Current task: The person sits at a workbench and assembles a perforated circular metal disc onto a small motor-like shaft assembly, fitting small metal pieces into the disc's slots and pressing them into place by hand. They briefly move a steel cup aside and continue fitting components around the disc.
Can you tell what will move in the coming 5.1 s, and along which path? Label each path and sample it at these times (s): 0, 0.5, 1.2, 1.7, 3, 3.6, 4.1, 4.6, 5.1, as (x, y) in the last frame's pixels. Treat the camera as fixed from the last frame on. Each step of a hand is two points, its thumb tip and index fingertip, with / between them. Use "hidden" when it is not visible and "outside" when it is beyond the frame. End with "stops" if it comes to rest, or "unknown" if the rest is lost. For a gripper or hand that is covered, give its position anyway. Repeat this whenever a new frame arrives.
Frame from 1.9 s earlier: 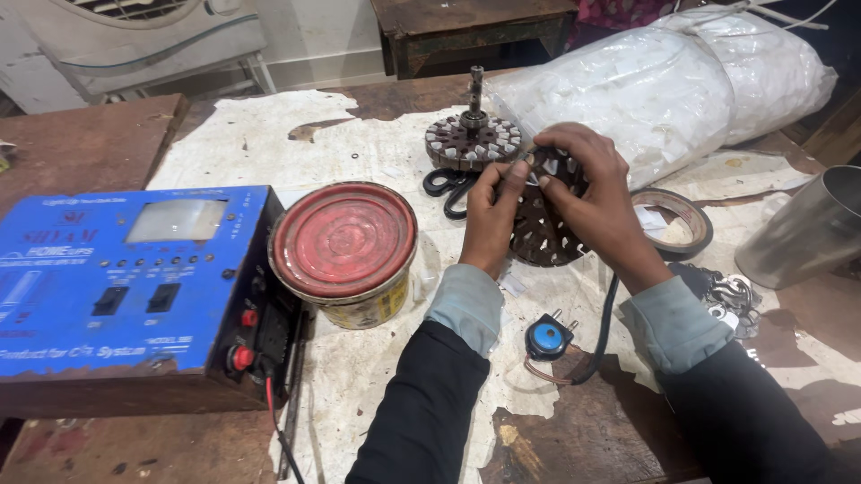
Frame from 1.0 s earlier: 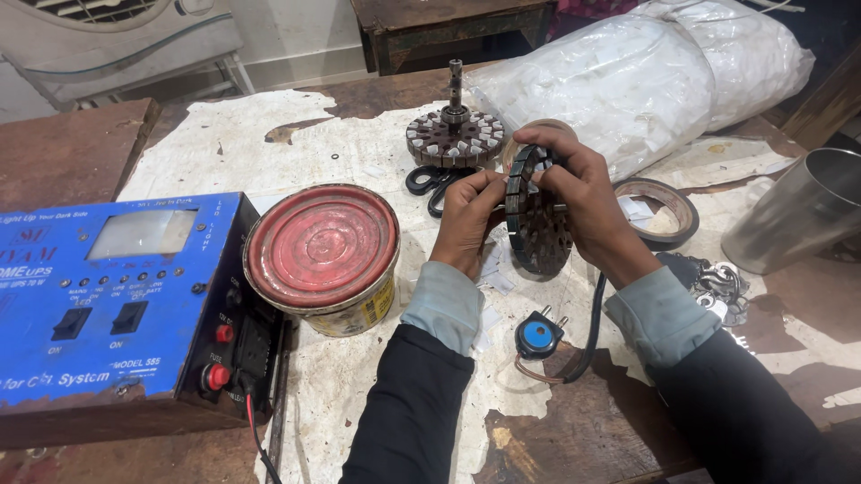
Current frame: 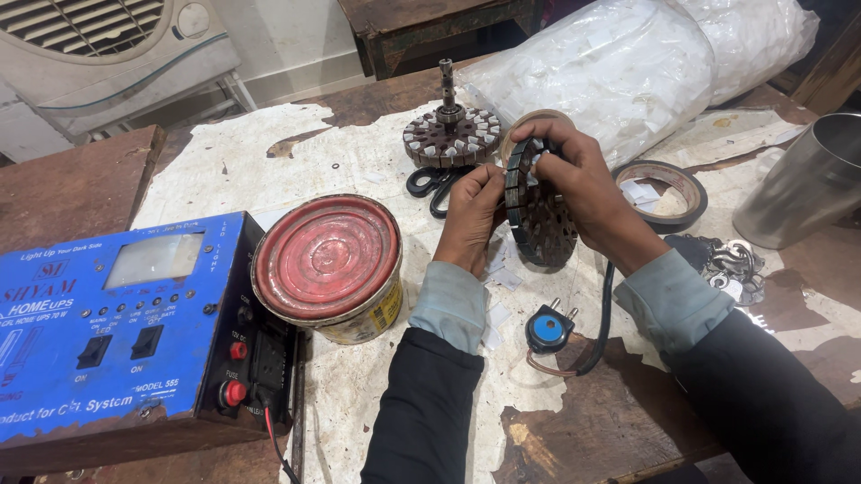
dark slotted metal stator disc with shaft: (541, 204) (540, 199) (536, 185) (519, 181) (516, 176) (541, 169) (532, 174) (532, 167) (541, 176)
left hand: (504, 169)/(514, 180) (494, 157)/(513, 168) (501, 166)/(503, 140) (457, 156)/(471, 119) (474, 150)/(472, 118) (482, 159)/(485, 146) (488, 157)/(486, 142) (482, 162)/(480, 134) (487, 158)/(501, 153)
right hand: (539, 165)/(518, 144) (539, 149)/(517, 127) (564, 137)/(549, 112) (634, 114)/(631, 111) (502, 248)/(494, 238) (488, 260)/(493, 252) (492, 260)/(506, 254) (490, 223)/(485, 214) (519, 170)/(509, 163)

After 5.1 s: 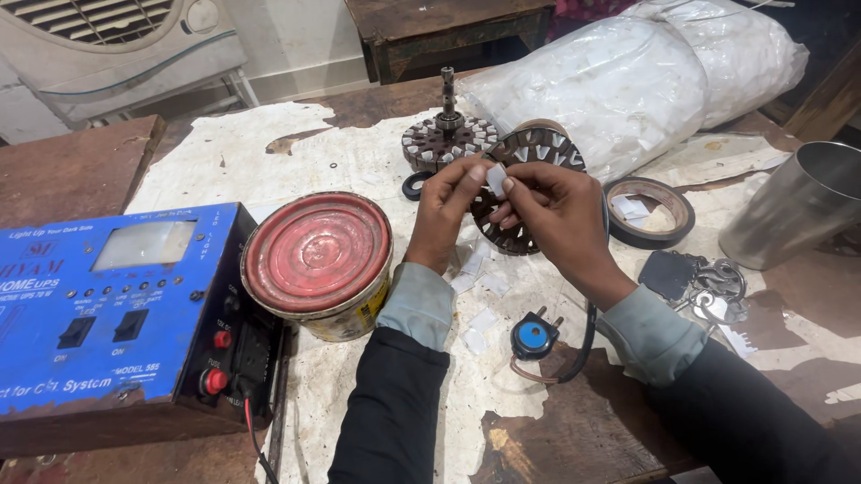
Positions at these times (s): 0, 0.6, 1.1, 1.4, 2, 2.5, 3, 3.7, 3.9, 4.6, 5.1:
dark slotted metal stator disc with shaft: (529, 191) (531, 191) (535, 190) (532, 192) (532, 192) (532, 192) (512, 200) (498, 207) (504, 207) stops
small white insulation piece: (496, 179) (499, 181) (504, 185) (499, 183) (487, 178) (489, 192) (492, 199) (477, 156) (488, 150) hidden hidden
left hand: (478, 171)/(491, 167) (499, 187)/(498, 175) (504, 192)/(503, 181) (497, 183)/(497, 174) (489, 187)/(495, 179) (484, 185)/(492, 196) (476, 168)/(459, 154) (473, 164)/(474, 137) (477, 162)/(485, 139) (480, 154)/(497, 135) (477, 153)/(496, 136)
right hand: (507, 183)/(498, 176) (508, 189)/(502, 173) (516, 187)/(516, 188) (506, 192)/(506, 173) (504, 212)/(492, 172) (499, 212)/(497, 194) (502, 204)/(503, 192) (489, 154)/(494, 141) (493, 151)/(497, 137) (501, 149)/(506, 141) (499, 146)/(501, 134)

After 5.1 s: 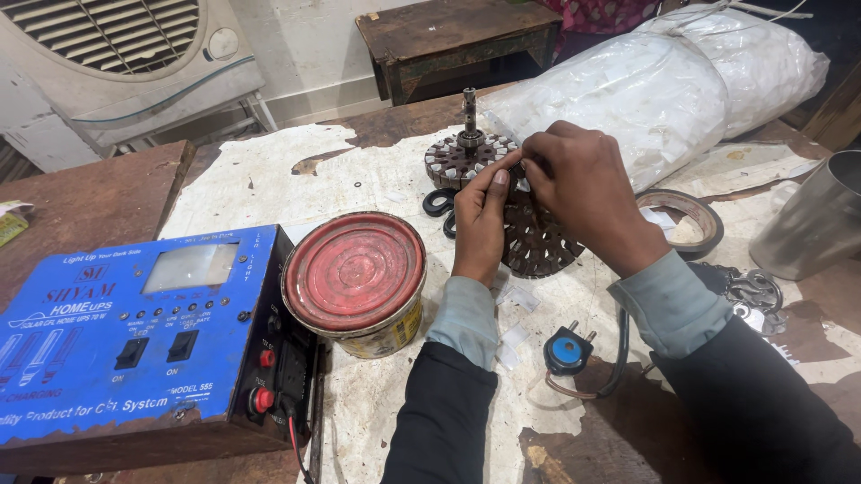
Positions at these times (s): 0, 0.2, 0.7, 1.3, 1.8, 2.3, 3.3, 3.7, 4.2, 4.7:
left hand: (503, 170)/(521, 153) (502, 172)/(519, 154) (504, 171)/(522, 152) (504, 172)/(520, 154) (504, 172)/(519, 155) (507, 171)/(524, 153) (509, 173)/(523, 155) (490, 179)/(508, 164) (489, 181)/(509, 166) (513, 175)/(511, 168)
right hand: (526, 163)/(527, 151) (526, 164)/(523, 156) (533, 167)/(528, 149) (532, 167)/(532, 149) (542, 170)/(528, 149) (538, 161)/(534, 149) (540, 176)/(530, 161) (528, 180)/(516, 161) (532, 174)/(519, 158) (528, 162)/(523, 150)

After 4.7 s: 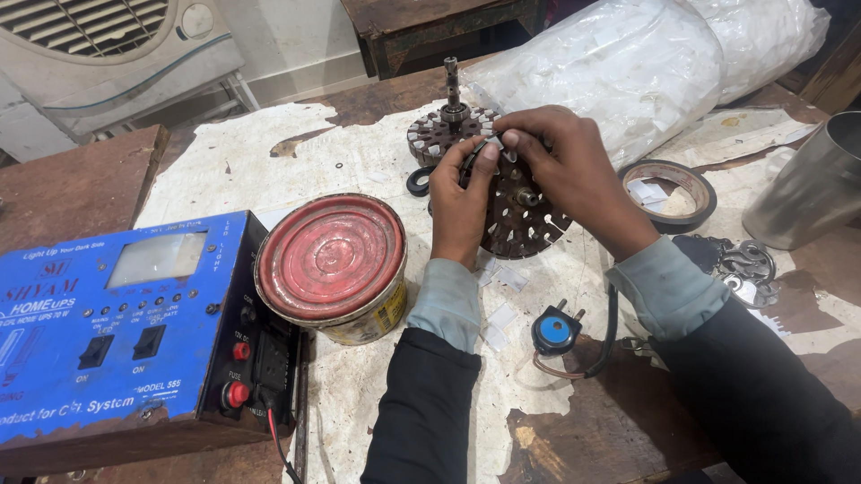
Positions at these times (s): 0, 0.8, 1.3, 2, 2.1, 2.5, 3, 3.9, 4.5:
left hand: (493, 147)/(493, 140) (499, 148)/(494, 142) (492, 149)/(494, 138) (488, 141)/(484, 142) (488, 141)/(484, 140) (484, 145)/(479, 140) (487, 136)/(481, 137) (511, 163)/(503, 127) (514, 165)/(505, 130)
right hand: (508, 133)/(502, 120) (507, 140)/(508, 126) (507, 142)/(502, 126) (498, 155)/(488, 128) (499, 154)/(489, 127) (500, 158)/(490, 125) (501, 151)/(489, 122) (517, 152)/(511, 115) (519, 148)/(511, 114)

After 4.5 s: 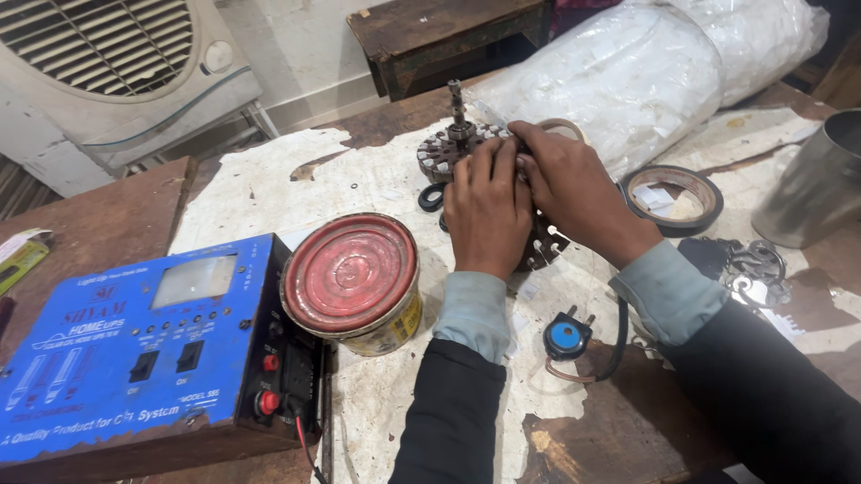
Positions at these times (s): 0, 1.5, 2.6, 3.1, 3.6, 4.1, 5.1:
dark slotted metal stator disc with shaft: (529, 211) (522, 209) (533, 224) stops
left hand: (521, 173)/(510, 141) (468, 159)/(488, 152) (491, 173)/(504, 177) (494, 175)/(503, 180) (492, 162)/(512, 174) (496, 162)/(514, 162) (521, 163)/(521, 156)
right hand: (524, 157)/(515, 126) (510, 156)/(515, 140) (521, 164)/(516, 164) (527, 163)/(517, 164) (526, 173)/(509, 166) (510, 182)/(505, 168) (524, 168)/(517, 154)

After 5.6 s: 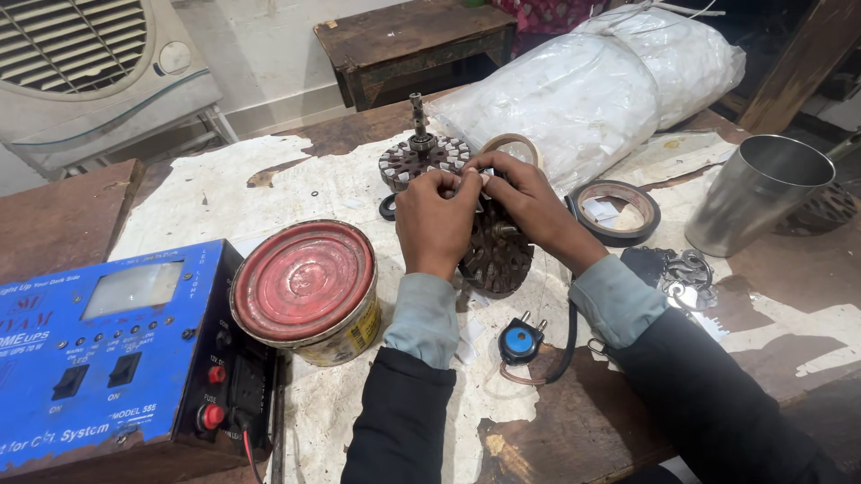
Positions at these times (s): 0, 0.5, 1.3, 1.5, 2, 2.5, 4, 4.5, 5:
stainless steel cup: (753, 196) (753, 196) (753, 196) (753, 196) (753, 196) (753, 196) (716, 157) (607, 212) outside
left hand: (472, 174)/(459, 192) (465, 170)/(453, 173) (461, 162)/(459, 190) (462, 160)/(461, 176) (460, 163)/(458, 184) (466, 167)/(464, 178) (465, 166)/(457, 179) stops
right hand: (484, 177)/(468, 168) (475, 181)/(481, 163) (471, 180)/(470, 164) (478, 168)/(470, 163) (474, 170)/(466, 162) (493, 178)/(491, 151) (655, 191)/(755, 134) (580, 264)/(624, 177) outside/(603, 479)

